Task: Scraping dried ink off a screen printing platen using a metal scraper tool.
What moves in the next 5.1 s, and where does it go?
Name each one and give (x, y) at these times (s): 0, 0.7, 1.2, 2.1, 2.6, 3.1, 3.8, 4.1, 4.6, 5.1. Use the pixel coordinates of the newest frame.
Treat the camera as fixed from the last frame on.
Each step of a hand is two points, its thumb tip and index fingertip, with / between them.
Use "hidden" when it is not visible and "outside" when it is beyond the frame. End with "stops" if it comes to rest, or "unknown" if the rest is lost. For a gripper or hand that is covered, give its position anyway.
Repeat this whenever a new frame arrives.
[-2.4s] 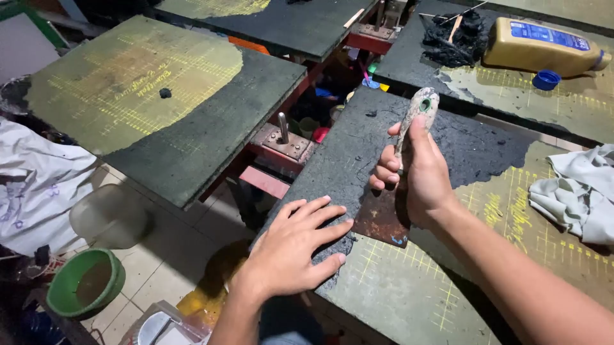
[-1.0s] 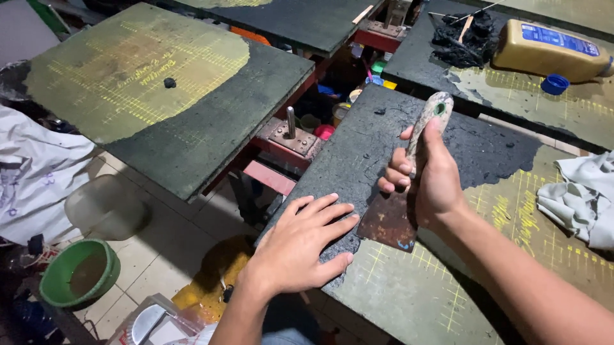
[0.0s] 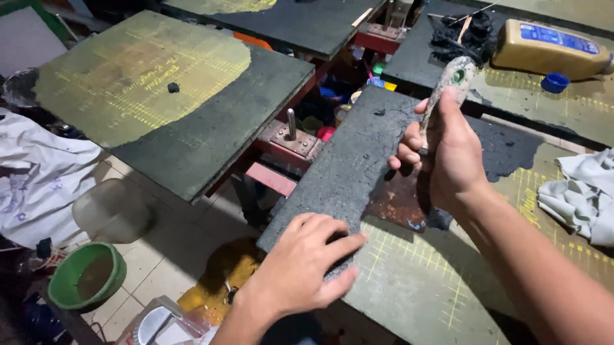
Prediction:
rusty metal scraper with pale handle: (425, 153) (419, 177) (421, 182) (387, 163) (380, 169) (369, 170) (390, 168) (392, 170) (389, 169) (399, 164)
left hand: (356, 270)/(362, 241) (368, 278)/(356, 245) (369, 278)/(360, 238) (341, 239)/(356, 211) (340, 228)/(341, 197) (330, 223)/(340, 210) (346, 264)/(343, 244) (343, 261)/(345, 242) (345, 262)/(350, 242) (342, 261)/(345, 239)
right hand: (447, 87)/(419, 111) (441, 119)/(416, 139) (444, 128)/(420, 145) (397, 104)/(380, 127) (390, 114)/(369, 134) (377, 117)/(354, 133) (392, 115)/(379, 136) (390, 120)/(380, 138) (383, 123)/(376, 139) (405, 107)/(390, 128)

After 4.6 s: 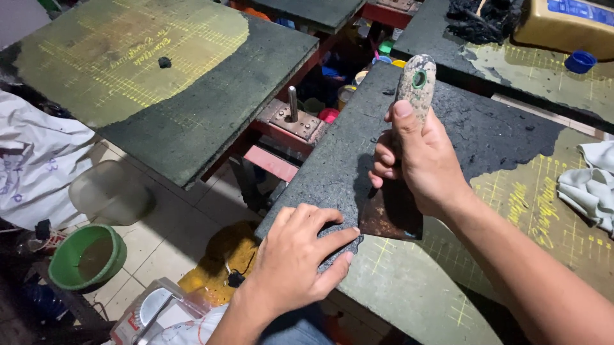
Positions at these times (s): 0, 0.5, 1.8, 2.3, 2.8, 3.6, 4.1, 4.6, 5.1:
rusty metal scraper with pale handle: (403, 155) (414, 150) (408, 164) (407, 167) (409, 156) (402, 154) (413, 146) (400, 156) (391, 147)
left hand: (351, 255)/(356, 234) (347, 254)/(351, 231) (348, 253)/(355, 224) (348, 252)/(354, 223) (355, 214)/(359, 205) (350, 214)/(350, 216) (347, 199)/(353, 201) (357, 214)/(360, 210) (357, 210)/(354, 214)
right hand: (400, 103)/(389, 122) (426, 85)/(405, 110) (407, 103)/(398, 126) (416, 104)/(396, 126) (422, 95)/(399, 111) (418, 96)/(391, 111) (456, 76)/(395, 81) (402, 102)/(401, 101) (386, 113)/(392, 67)

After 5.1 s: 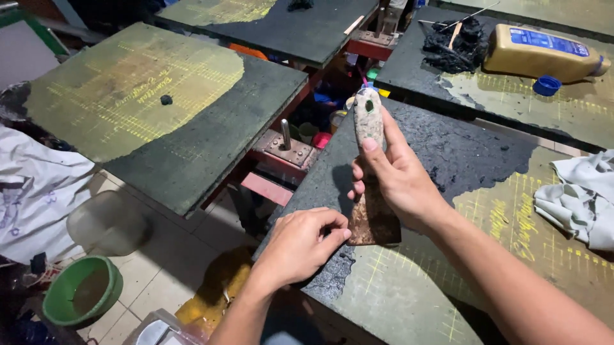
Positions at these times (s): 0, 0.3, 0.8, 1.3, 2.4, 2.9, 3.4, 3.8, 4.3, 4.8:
rusty metal scraper with pale handle: (373, 171) (371, 171) (371, 173) (384, 167) (383, 175) (382, 179) (380, 179) (378, 178) (380, 176) (363, 175)
left hand: (347, 230)/(344, 234) (347, 231)/(346, 235) (345, 234)/(341, 239) (348, 227)/(351, 228) (350, 232)/(352, 236) (351, 237)/(349, 239) (344, 234)/(346, 237) (347, 236)/(345, 237) (344, 226)/(344, 228) (340, 234)/(327, 238)
right hand: (365, 142)/(369, 100) (362, 146)/(366, 102) (362, 151)/(370, 104) (377, 138)/(392, 92) (374, 149)/(391, 105) (373, 152)/(387, 109) (373, 148)/(378, 119) (371, 156)/(383, 111) (374, 145)/(380, 115) (356, 156)/(357, 114)

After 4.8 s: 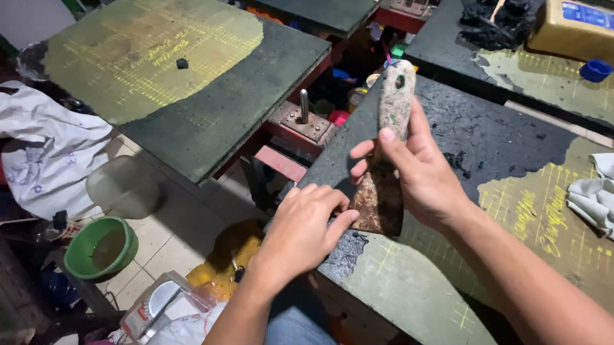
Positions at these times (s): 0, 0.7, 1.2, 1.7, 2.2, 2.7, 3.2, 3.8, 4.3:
rusty metal scraper with pale handle: (388, 153) (373, 145) (370, 146) (367, 147) (361, 148) (372, 155) (421, 117) (397, 153) (396, 152)
left hand: (356, 213)/(342, 217) (342, 203)/(331, 208) (344, 205)/(325, 216) (342, 207)/(324, 220) (341, 209)/(326, 221) (346, 210)/(333, 217) (339, 195)/(347, 191) (361, 209)/(356, 212) (356, 209)/(345, 215)
right hand: (383, 132)/(387, 86) (367, 119)/(370, 88) (358, 129)/(369, 86) (354, 133)/(364, 88) (349, 129)/(358, 83) (360, 133)/(371, 88) (412, 87)/(418, 48) (390, 127)/(399, 85) (386, 131)/(400, 83)

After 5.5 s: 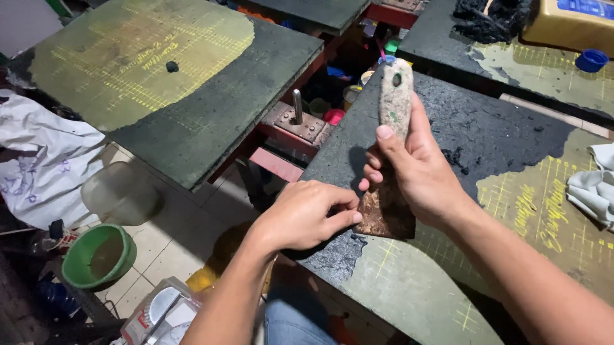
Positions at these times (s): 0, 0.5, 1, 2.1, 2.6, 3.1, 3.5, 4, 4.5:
rusty metal scraper with pale handle: (390, 153) (392, 152) (387, 155) (407, 128) (373, 156) (373, 153) (371, 153) (390, 142) (388, 155)
left hand: (359, 214)/(340, 221) (359, 210)/(344, 218) (359, 219)/(340, 225) (362, 272)/(352, 229) (344, 269)/(342, 244) (339, 212)/(315, 219) (338, 215)/(315, 222) (343, 202)/(335, 211) (346, 209)/(339, 215)
right hand: (381, 131)/(395, 82) (381, 127)/(397, 80) (374, 134)/(382, 86) (405, 90)/(402, 69) (365, 127)/(373, 94) (365, 129)/(376, 90) (362, 134)/(369, 101) (384, 113)/(394, 76) (383, 127)/(400, 89)

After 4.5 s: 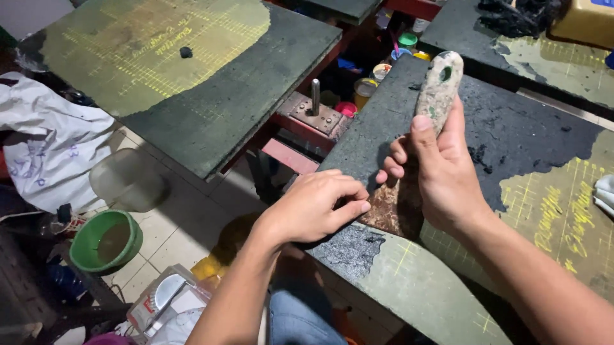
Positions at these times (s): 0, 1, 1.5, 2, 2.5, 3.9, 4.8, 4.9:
rusty metal scraper with pale handle: (417, 149) (455, 111) (466, 184) (456, 236) (488, 230) (485, 232) (467, 236) (470, 236)
left hand: (367, 204)/(359, 210) (360, 186)/(364, 194) (383, 230)/(382, 191) (379, 236)/(372, 249) (369, 244)/(375, 228) (382, 256)/(394, 222) (376, 250)/(365, 249) (376, 251)/(365, 249)
right hand: (415, 119)/(433, 79) (469, 54)/(464, 54) (473, 157)/(464, 157) (477, 288)/(500, 228) (486, 242)/(505, 222) (478, 221)/(513, 228) (463, 226)/(506, 240) (466, 229)/(512, 242)

